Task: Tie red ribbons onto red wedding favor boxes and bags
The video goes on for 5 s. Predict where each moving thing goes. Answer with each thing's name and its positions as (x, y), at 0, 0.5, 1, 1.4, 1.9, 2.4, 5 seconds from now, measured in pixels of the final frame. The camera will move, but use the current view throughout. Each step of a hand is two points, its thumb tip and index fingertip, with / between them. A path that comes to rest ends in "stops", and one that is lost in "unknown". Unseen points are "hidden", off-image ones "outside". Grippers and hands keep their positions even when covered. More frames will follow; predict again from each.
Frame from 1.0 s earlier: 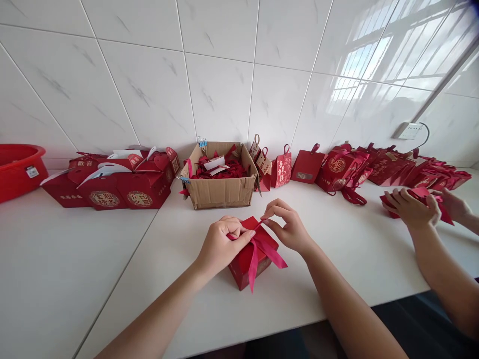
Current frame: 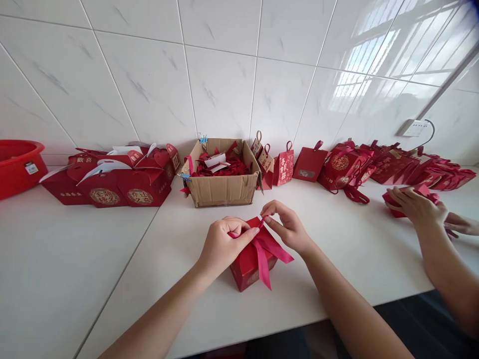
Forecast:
red favor box with ribbon bow: (252, 256) (253, 256) (251, 257) (250, 258) (273, 226) (319, 180) (319, 180)
red favor box with rounded flaps: (145, 185) (145, 185) (145, 185) (145, 185) (145, 185) (145, 185) (253, 253)
left hand: (256, 229)/(229, 240) (257, 230)/(228, 239) (256, 233)/(225, 240) (224, 204)/(227, 230) (217, 203)/(224, 207) (234, 211)/(228, 209) (236, 289)/(231, 227)
right hand: (264, 217)/(266, 221) (264, 215)/(267, 219) (264, 216)/(267, 220) (273, 230)/(259, 201) (283, 235)/(279, 198) (283, 211)/(282, 202) (279, 212)/(276, 206)

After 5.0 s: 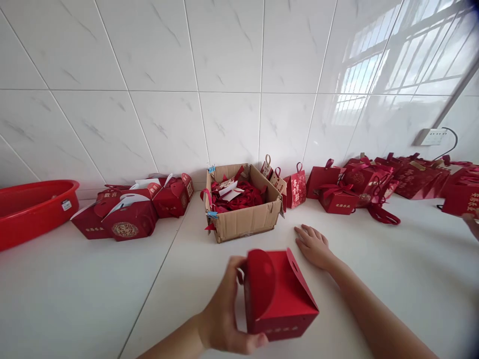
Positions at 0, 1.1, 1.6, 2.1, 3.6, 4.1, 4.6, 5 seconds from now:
red favor box with rounded flaps: (278, 295) (275, 273) (275, 273) (277, 262) (267, 263) (267, 264) (265, 264) (266, 259)
red satin ribbon: hidden (251, 192) (288, 209) (444, 280) (304, 305) (307, 309) (306, 308) (306, 288)
left hand: (263, 346)/(251, 262) (254, 284)/(245, 256) (259, 287)/(247, 250) (280, 279)/(276, 247) (270, 240)/(265, 244) (273, 243)/(270, 242) (271, 234)/(270, 236) (256, 194)/(257, 203)
right hand: (299, 238)/(295, 230) (249, 187)/(252, 186) unknown

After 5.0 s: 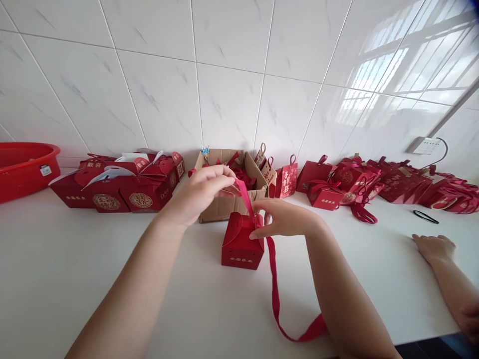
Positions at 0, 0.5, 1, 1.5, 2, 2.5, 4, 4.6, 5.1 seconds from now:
red satin ribbon: (273, 269) (271, 244) (306, 206) (273, 238) (272, 238) (272, 239) (271, 244) (255, 229) (230, 215)
left hand: (239, 178)/(239, 187) (241, 220)/(223, 226) (243, 229)/(227, 231) (229, 226)/(224, 237) (231, 229)/(223, 238) (230, 229)/(224, 240) (243, 213)/(230, 223) (216, 170)/(218, 181) (125, 133)/(129, 136)
right hand: (250, 237)/(255, 225) (276, 180)/(280, 182) (362, 153)/(358, 163) (256, 216)/(262, 218) (252, 212)/(261, 215) (250, 213)/(257, 220) (252, 222)/(264, 218) (267, 214)/(267, 217) (262, 244)/(271, 241)

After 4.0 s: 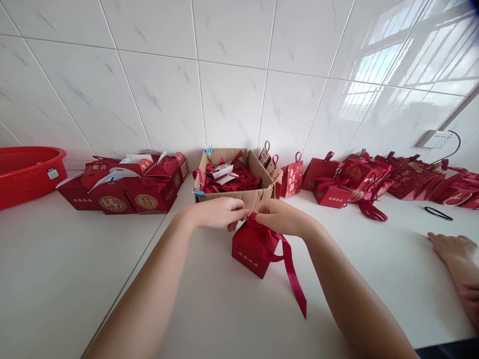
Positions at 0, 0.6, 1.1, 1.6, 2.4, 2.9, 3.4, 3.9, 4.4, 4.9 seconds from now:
red favor box with rounded flaps: (254, 247) (255, 246) (249, 244) (249, 246) (253, 248) (252, 250) (251, 250) (255, 250) (257, 251) (266, 251)
red satin ribbon: (281, 244) (265, 229) (239, 215) (243, 223) (254, 227) (253, 226) (254, 227) (255, 226) (259, 226) (263, 225)
left hand: (251, 213)/(237, 223) (223, 168)/(226, 179) (130, 131)/(134, 134) (203, 193)/(193, 198) (227, 214)/(208, 220) (233, 190)/(218, 205) (214, 154)/(217, 174) (228, 177)/(235, 170) (240, 172)/(240, 164) (223, 164)/(224, 155)
right hand: (260, 221)/(273, 217) (275, 213)/(275, 216) (271, 244)/(279, 240) (287, 229)/(290, 229) (294, 218)/(297, 214) (293, 183)/(290, 183) (304, 184)/(291, 177) (294, 175)/(290, 175) (303, 164)/(300, 167) (324, 159)/(325, 154)

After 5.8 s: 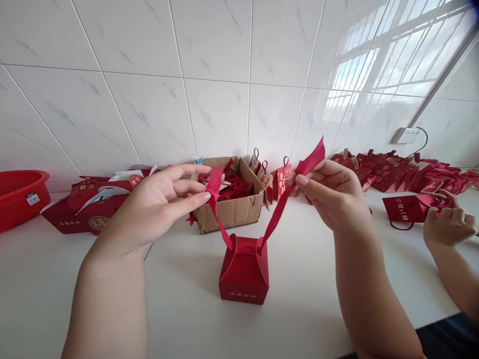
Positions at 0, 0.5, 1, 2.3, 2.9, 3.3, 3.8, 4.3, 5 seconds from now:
red satin ribbon: (246, 244) (246, 245) (243, 243) (242, 222) (242, 221) (240, 221) (240, 222) (238, 221) (244, 222)
left hand: (213, 194)/(212, 172) (214, 190)/(214, 170) (225, 189)/(233, 183) (247, 194)/(240, 173) (248, 190)/(245, 165) (247, 191)/(243, 184) (247, 193)/(250, 184) (244, 189)/(243, 190) (243, 202)/(247, 214)
right hand: (297, 178)/(302, 177) (302, 175)/(301, 174) (291, 173)/(293, 174) (257, 176)/(258, 177) (253, 187)/(246, 197) (250, 201)/(246, 202) (257, 178)/(253, 195) (248, 184)/(250, 206) (256, 198)/(255, 208)

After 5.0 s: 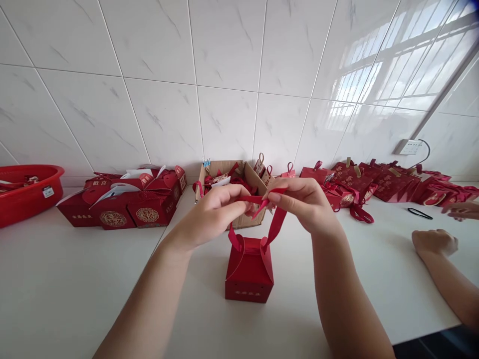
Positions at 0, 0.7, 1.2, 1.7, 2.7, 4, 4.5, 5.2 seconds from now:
red satin ribbon: (256, 219) (254, 216) (253, 208) (255, 224) (251, 250) (254, 256) (251, 256) (249, 259)
left hand: (255, 201)/(259, 212) (252, 209)/(251, 206) (243, 197)/(249, 191) (192, 210)/(191, 200) (171, 261)/(170, 252) (230, 251)/(225, 240) (249, 257)/(244, 241) (245, 259)/(246, 237)
right hand: (269, 198)/(267, 207) (262, 200)/(255, 207) (265, 195)/(262, 200) (316, 226)/(311, 230) (328, 271)/(323, 276) (290, 269)/(283, 246) (259, 278)/(252, 244) (262, 260)/(249, 240)

